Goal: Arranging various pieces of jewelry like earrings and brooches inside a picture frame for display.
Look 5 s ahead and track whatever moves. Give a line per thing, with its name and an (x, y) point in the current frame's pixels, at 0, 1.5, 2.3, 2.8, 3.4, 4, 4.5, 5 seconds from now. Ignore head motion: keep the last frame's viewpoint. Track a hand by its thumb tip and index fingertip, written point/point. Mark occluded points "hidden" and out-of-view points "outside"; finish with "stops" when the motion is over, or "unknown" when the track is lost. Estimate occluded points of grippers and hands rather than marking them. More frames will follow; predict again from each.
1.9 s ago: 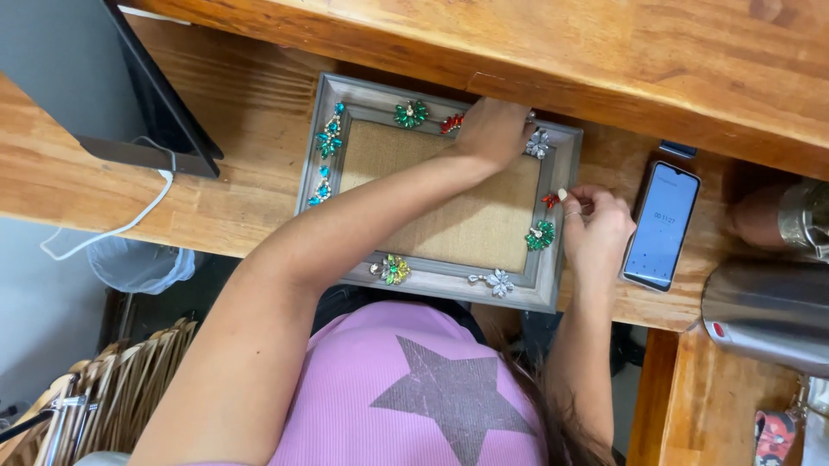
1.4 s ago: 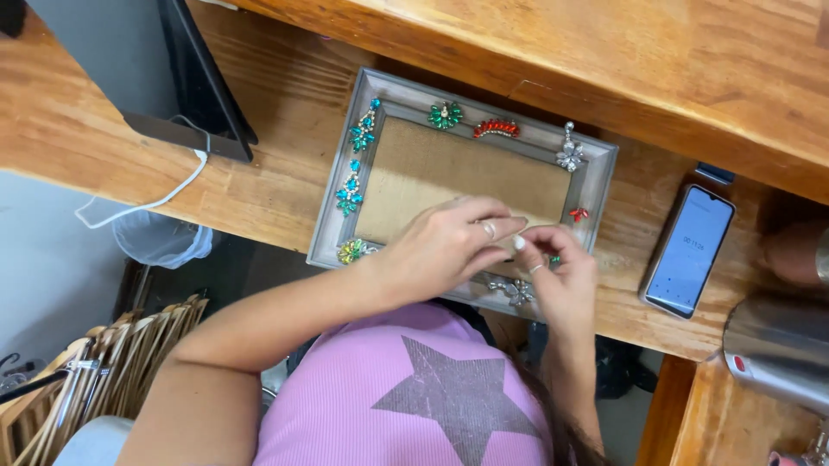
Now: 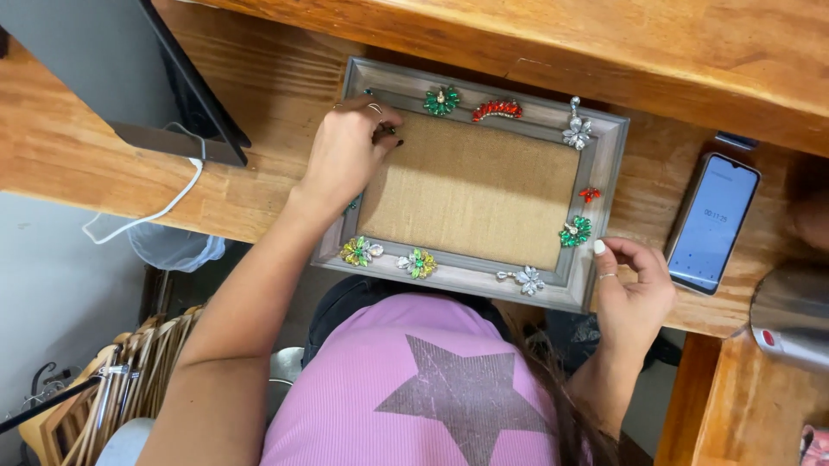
green fan earring: (575, 232) (423, 143) (423, 161) stops
teal drop earring: (354, 205) (354, 205) (356, 174) (390, 223) (376, 212) stops
teal drop earring: (362, 119) (362, 119) (362, 119) (362, 119) (362, 119) (376, 101) (412, 214) (423, 214)
left hand: (391, 141)/(397, 124) (354, 186)/(340, 163) (363, 178)/(354, 171) (402, 203)/(400, 197) (380, 175)/(368, 167) (374, 109)/(368, 110) (419, 200)/(419, 195) (421, 194)/(414, 192)
right hand: (600, 246)/(607, 241) (443, 139)/(447, 131) (468, 195)/(473, 180) (546, 245)/(551, 229) (554, 264)/(560, 252) (544, 276)/(553, 259) (523, 286)/(530, 271) (528, 289)/(543, 280)

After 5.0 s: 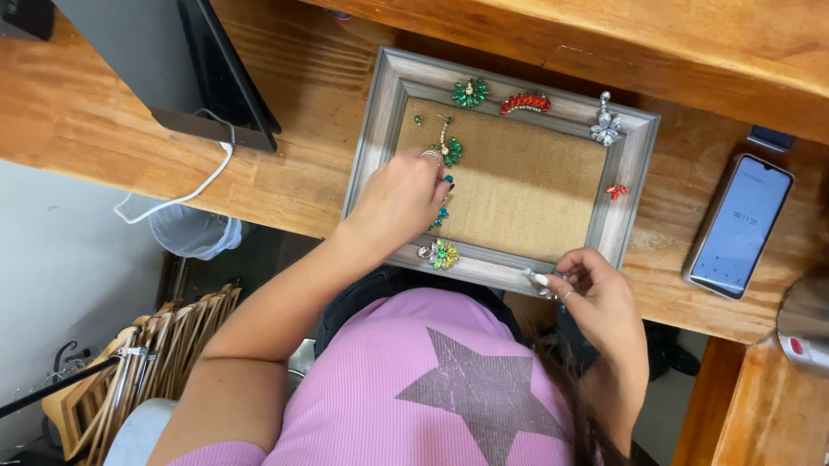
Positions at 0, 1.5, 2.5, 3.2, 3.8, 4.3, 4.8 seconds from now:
yellow-green crystal earring: hidden (464, 244) (526, 219) stops
yellow-green crystal earring: (439, 254) (439, 254) (446, 251) (466, 177) (492, 141) (475, 144) (475, 144)
white flower drop earring: (540, 281) (488, 219) stops
curved red crystal piece: (525, 102) (525, 102) (525, 102) (525, 102) (525, 102) (538, 101) (547, 142)
left hand: (441, 185)/(433, 183) (457, 251)/(460, 232) (447, 272)/(449, 238) (469, 184)/(483, 164) (483, 150)/(475, 140) (528, 112)/(514, 93) (515, 152)/(546, 128)
right hand: (545, 285)/(560, 276) (478, 247)/(483, 224) (536, 212)/(538, 198) (556, 226)/(569, 208) (561, 239)/(570, 223) (566, 248)/(572, 233) (568, 250)/(569, 238)

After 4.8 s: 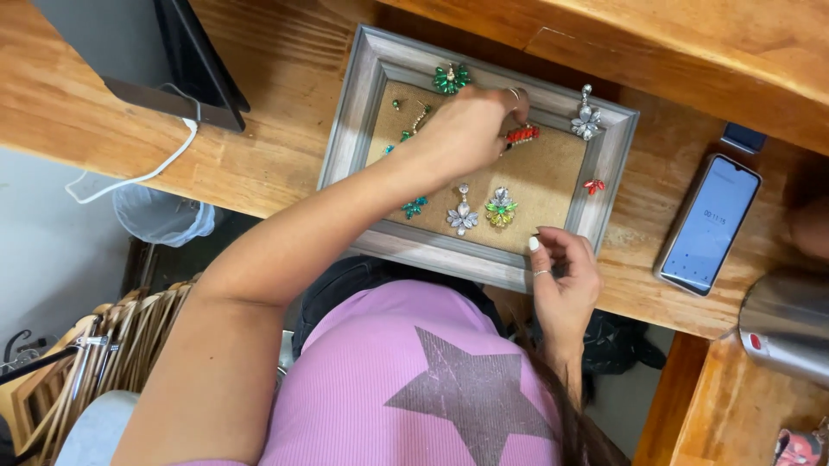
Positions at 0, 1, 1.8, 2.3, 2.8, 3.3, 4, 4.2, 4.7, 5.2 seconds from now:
green fan earring: (451, 78) (451, 78) (451, 78) (447, 81) (443, 85) (441, 205) (487, 266) (489, 267) (531, 234) (528, 240)
teal drop earring: (389, 150) (389, 150) (389, 150) (389, 150) (389, 150) (389, 150) (389, 150) (389, 150) (389, 150) (373, 169)
white flower drop earring: (586, 118) (586, 118) (524, 164) (517, 172) stops
curved red crystal piece: (521, 135) (489, 133) stops
small red crystal stud: (593, 186) (593, 186) (593, 186) (593, 186) (589, 184) (575, 173) (554, 150) stops
left hand: (490, 144)/(521, 120) (470, 189)/(466, 169) (400, 106)/(403, 94) (455, 82)/(449, 65) (434, 93)/(451, 48) (434, 203)/(455, 171) (484, 258)/(508, 225) (485, 257)/(509, 224) (412, 189)/(419, 166) (394, 184)/(394, 164)
right hand: (538, 246)/(541, 233) (603, 158)/(614, 149) (545, 159)/(545, 147) (574, 214)/(578, 204) (599, 200)/(614, 177) (580, 181)/(589, 174) (496, 259)/(493, 246) (501, 278)/(505, 253) (553, 239)/(553, 230) (562, 228)/(565, 224)

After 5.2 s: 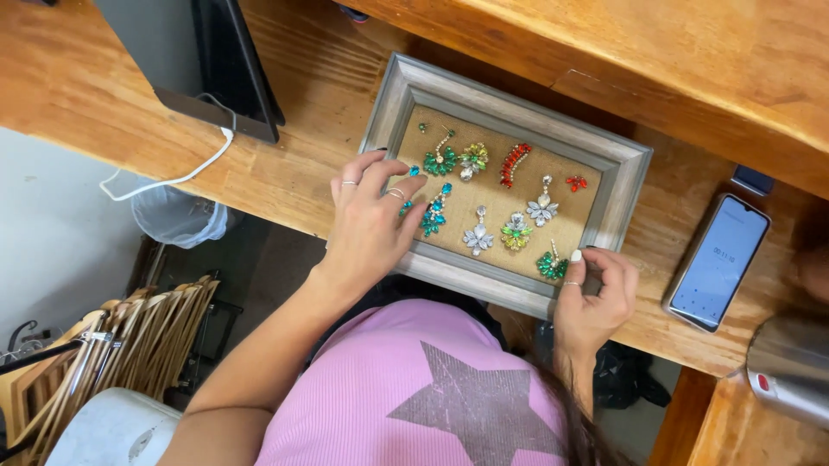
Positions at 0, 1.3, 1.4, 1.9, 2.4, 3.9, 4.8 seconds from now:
green fan earring: (553, 265) (553, 265) (553, 265) (553, 265) (553, 265) (547, 263) (604, 230)
teal drop earring: (408, 189) (370, 158) stops
teal drop earring: (435, 212) (437, 198) (445, 196) (412, 238) (402, 255) (390, 247) (390, 247)
left hand: (421, 204)/(423, 185) (455, 201)/(447, 180) (458, 213)/(448, 180) (415, 244)/(416, 235) (407, 264)/(402, 259) (518, 239)/(531, 234) (531, 255)/(531, 253)
right hand: (579, 256)/(582, 253) (580, 258)/(584, 257) (577, 255)/(579, 255) (522, 235)/(524, 231) (482, 220)/(494, 211) (545, 264)/(564, 260) (537, 255)/(538, 231)

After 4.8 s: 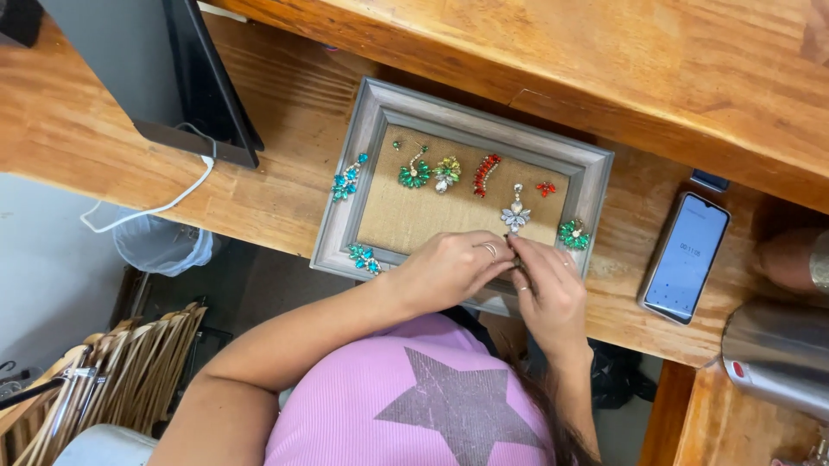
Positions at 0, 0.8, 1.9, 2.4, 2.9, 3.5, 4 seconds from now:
yellow-green crystal earring: (447, 173) (450, 179) (475, 126) stops
white flower drop earring: (516, 214) (516, 214) (516, 214) (516, 214) (509, 214) (538, 142) hidden
left hand: (505, 263)/(505, 261) (440, 199)/(448, 168) (466, 130)/(464, 119) (452, 187)/(453, 186) (437, 249)/(439, 249) (431, 261)/(429, 253) (427, 256)/(420, 246)
right hand: (513, 263)/(511, 240) (497, 311)/(500, 285) (512, 290)/(514, 278) (541, 255)/(546, 244) (519, 195)/(530, 190) (547, 143)/(546, 138) (522, 161)/(527, 139)

